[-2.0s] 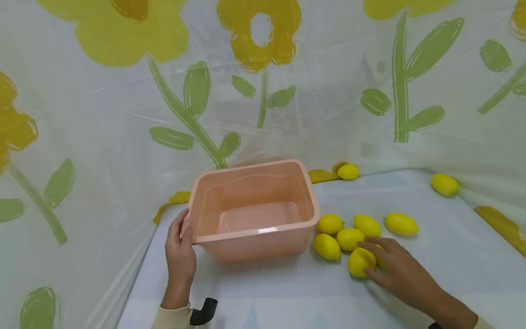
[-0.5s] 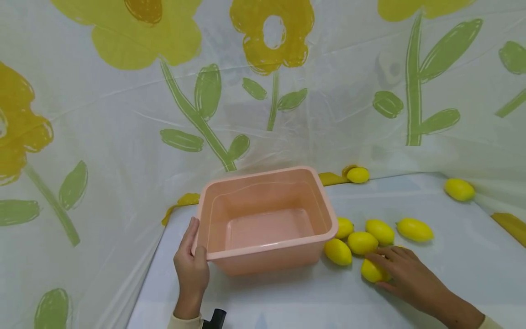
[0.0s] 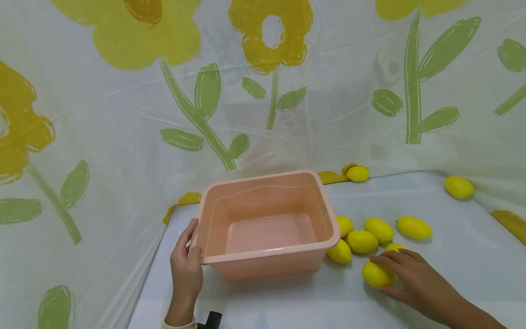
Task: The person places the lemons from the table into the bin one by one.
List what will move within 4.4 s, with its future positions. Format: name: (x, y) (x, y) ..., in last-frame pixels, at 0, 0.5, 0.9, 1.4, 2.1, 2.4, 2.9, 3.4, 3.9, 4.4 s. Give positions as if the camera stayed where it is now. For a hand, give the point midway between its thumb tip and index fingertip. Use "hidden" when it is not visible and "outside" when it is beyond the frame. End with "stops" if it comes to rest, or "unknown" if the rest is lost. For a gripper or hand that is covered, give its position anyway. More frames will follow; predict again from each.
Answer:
yellow lemon: (378, 273) (377, 264) (370, 254) (351, 245) (342, 219) (331, 207) (305, 196) (278, 192) (256, 193) (241, 194)
left hand: (192, 233) (200, 220) (203, 224) (203, 225) stops
right hand: (373, 277) (372, 267) (366, 259) (348, 249) (339, 223) (330, 212) (302, 201) (274, 196) (248, 197) (235, 197)

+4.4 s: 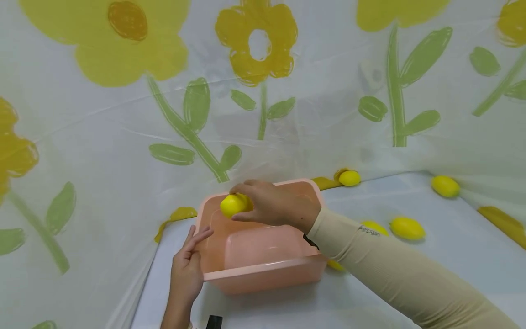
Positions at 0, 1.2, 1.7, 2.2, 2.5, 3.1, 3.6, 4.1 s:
yellow lemon: (236, 206) (234, 228) (242, 229) (245, 239) (249, 240) (253, 246) (257, 254) (257, 254)
right hand: (230, 209) (230, 233) (237, 234) (242, 243) (244, 245) (248, 250) (244, 245) (221, 231)

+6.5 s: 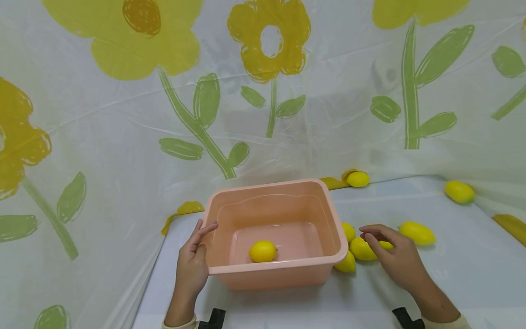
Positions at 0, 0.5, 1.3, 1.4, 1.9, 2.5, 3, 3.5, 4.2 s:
right hand: (361, 234) (357, 238) (357, 249) (357, 250) (358, 251) (358, 252) (359, 252) (359, 251) (364, 248)

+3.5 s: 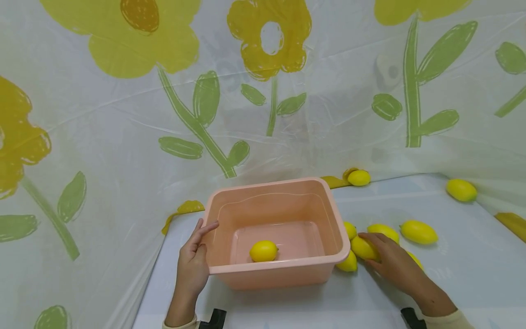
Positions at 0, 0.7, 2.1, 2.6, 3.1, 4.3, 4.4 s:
yellow lemon: (366, 248) (370, 244) (357, 213) (332, 218) (314, 218) (268, 203) (267, 203)
right hand: (360, 250) (366, 247) (351, 221) (330, 228) (310, 225) (263, 210) (261, 210)

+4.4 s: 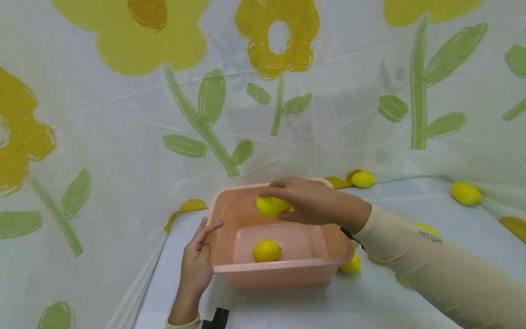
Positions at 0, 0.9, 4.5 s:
yellow lemon: (273, 204) (256, 210) (277, 232)
right hand: (266, 210) (249, 215) (259, 218)

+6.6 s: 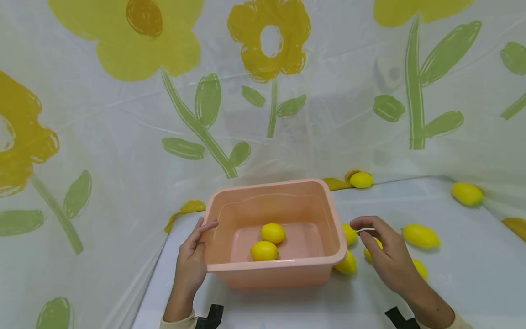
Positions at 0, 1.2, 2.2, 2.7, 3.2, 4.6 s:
yellow lemon: (345, 263) (346, 260) (347, 262) (349, 258) (352, 253) (358, 239)
right hand: (355, 227) (333, 252) (335, 259) (337, 256) (342, 250) (350, 236)

